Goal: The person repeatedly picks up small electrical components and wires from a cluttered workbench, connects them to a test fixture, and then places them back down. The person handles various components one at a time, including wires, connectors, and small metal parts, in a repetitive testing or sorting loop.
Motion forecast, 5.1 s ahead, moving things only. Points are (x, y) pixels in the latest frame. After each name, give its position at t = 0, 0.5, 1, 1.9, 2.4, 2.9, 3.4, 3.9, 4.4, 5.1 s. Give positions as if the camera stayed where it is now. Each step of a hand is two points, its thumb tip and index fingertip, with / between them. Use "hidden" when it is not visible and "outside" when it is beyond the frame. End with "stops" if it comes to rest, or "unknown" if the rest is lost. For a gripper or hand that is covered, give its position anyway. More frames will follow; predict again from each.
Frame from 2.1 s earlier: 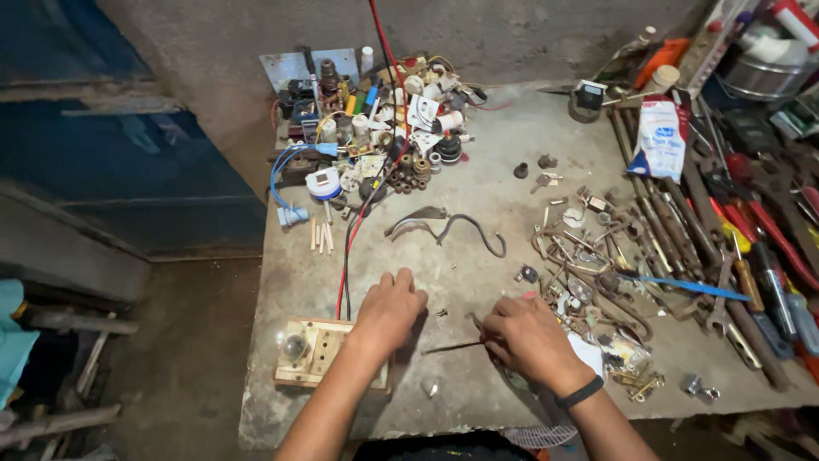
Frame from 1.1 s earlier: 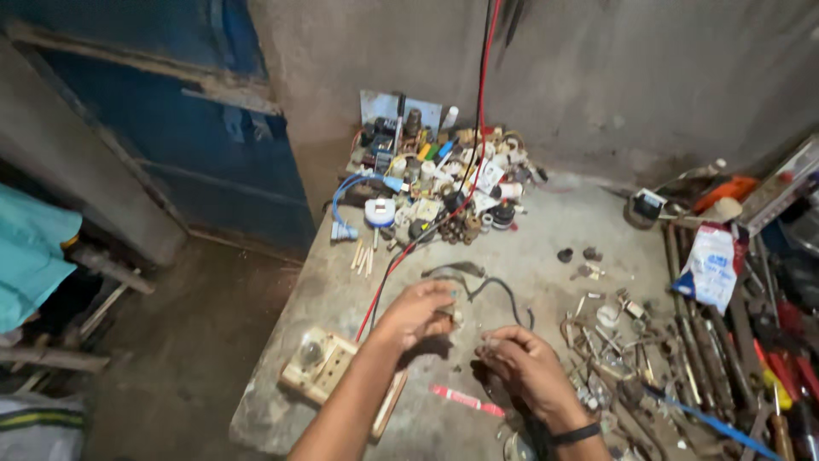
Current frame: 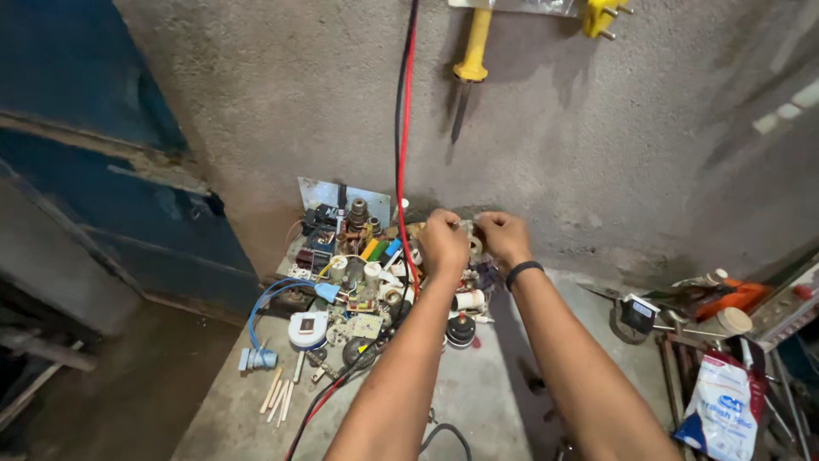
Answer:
left hand: (458, 228)/(458, 222) (452, 248)/(450, 231) (474, 314)/(474, 295) outside outside (311, 348)/(319, 326) (329, 337)/(333, 335) (335, 340)/(338, 334) (336, 344)/(336, 336) outside
right hand: (479, 219)/(475, 220) (496, 228)/(493, 221) (537, 303)/(538, 291) outside outside (349, 341)/(345, 324) (349, 302)/(345, 302) (355, 309)/(346, 303) (354, 310)/(352, 309) outside

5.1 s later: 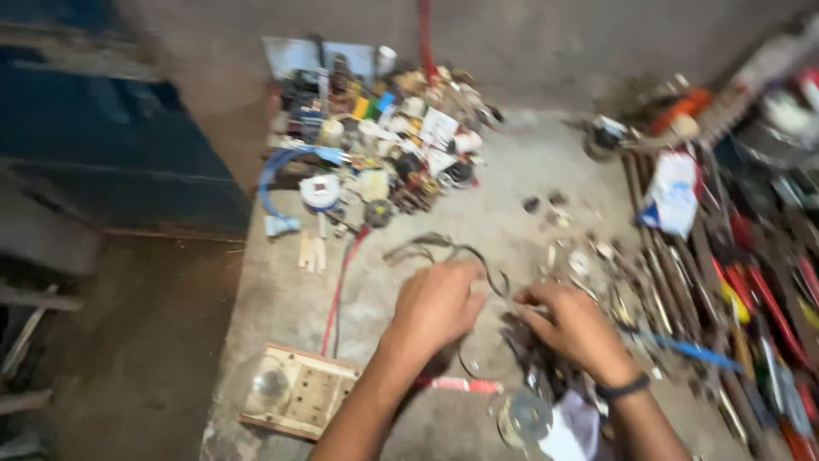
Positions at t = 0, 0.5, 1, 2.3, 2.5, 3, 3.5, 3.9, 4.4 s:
chrome socket with blue band: (523, 375) (523, 375) hidden (538, 340) (485, 277) (279, 246) (298, 261) (308, 263) (330, 244)
chrome socket: hidden outside outside (698, 426) (612, 385) (355, 262) (296, 257) hidden hidden
short chrome socket: hidden outside outside hidden hidden (335, 280) (282, 265) (296, 275) (323, 229)
left hand: (473, 292)/(473, 278) (504, 385)/(504, 367) (510, 385)/(511, 368) (547, 348)/(556, 350) (492, 301)/(509, 287) (267, 259)/(269, 242) (282, 271)/(280, 257) (286, 269)/(287, 258) (309, 250)/(308, 236)
right hand: (518, 312)/(519, 298) (574, 435)/(583, 389) (532, 393)/(543, 375) (689, 404)/(688, 396) (625, 332)/(612, 323) (350, 274)/(344, 257) (295, 269)/(290, 258) (310, 281)/(302, 273) (336, 235)/(332, 223)

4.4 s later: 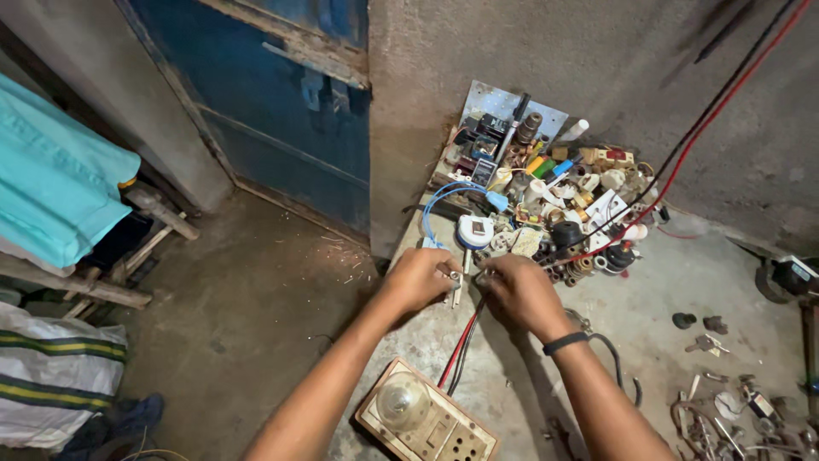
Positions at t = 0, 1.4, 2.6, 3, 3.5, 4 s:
chrome socket with blue band: (454, 277) (477, 281) (478, 280) (479, 279) stops
chrome socket: hidden (500, 285) (483, 293) stops
short chrome socket: (486, 274) (489, 288) hidden (501, 288) (493, 281) hidden
left hand: (452, 284)/(454, 270) (474, 289)/(478, 272) (466, 291)/(478, 271) (470, 294)/(476, 271) (476, 297)/(481, 272) (466, 294)/(473, 261)
right hand: (487, 280)/(485, 266) (495, 298)/(503, 275) (489, 299)/(493, 279) (489, 295)/(491, 274) (489, 293)/(490, 272) (511, 303)/(515, 283)

